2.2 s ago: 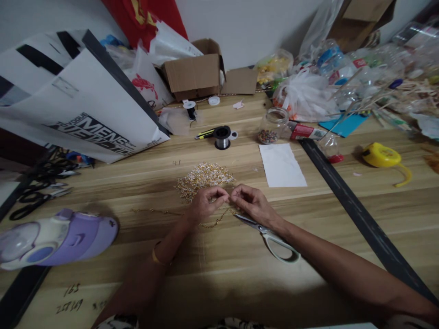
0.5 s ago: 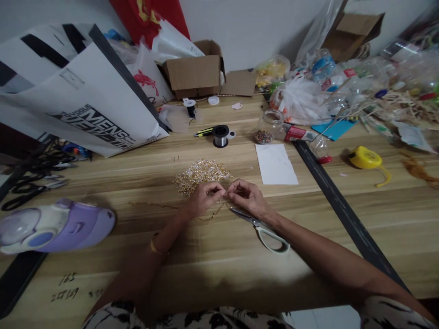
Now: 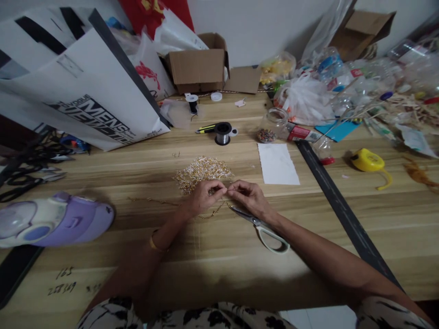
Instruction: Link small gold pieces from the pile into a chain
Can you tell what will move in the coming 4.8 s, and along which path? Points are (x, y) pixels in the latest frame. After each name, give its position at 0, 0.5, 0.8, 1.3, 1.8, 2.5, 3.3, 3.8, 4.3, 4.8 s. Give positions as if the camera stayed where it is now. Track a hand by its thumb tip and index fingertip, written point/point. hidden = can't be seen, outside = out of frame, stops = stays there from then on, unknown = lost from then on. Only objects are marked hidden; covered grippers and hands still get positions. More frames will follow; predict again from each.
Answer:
left hand: (226, 191)/(226, 194) (225, 199)/(221, 203) (225, 202)/(220, 205) (225, 196)/(223, 200) (226, 188)/(224, 190) (224, 180)/(224, 184) (229, 182)/(227, 183) (224, 181)/(225, 182) (228, 180)/(227, 181) (227, 178)/(226, 180)
right hand: (229, 192)/(230, 194) (235, 183)/(236, 186) (235, 183)/(236, 186) (235, 183)/(236, 185) (239, 178)/(239, 181) stops

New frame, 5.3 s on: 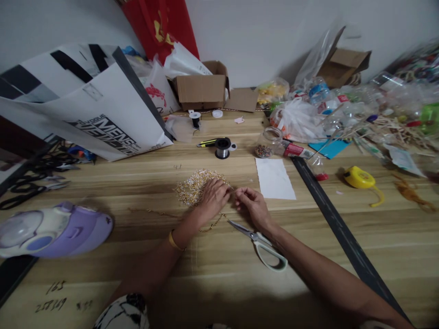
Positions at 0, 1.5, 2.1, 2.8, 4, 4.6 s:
thin gold chain: (203, 229) (203, 229) (203, 229) (180, 218) (178, 215) (180, 219)
left hand: (229, 193)/(229, 193) (220, 202)/(220, 207) (221, 203)/(224, 205) (214, 219)/(215, 224) (213, 212)/(208, 226) (222, 215)/(218, 218)
right hand: (237, 193)/(237, 196) (237, 193)/(238, 196) (231, 202)/(232, 204) (232, 200)/(234, 203) (235, 200)/(234, 203) (228, 209)/(220, 204)

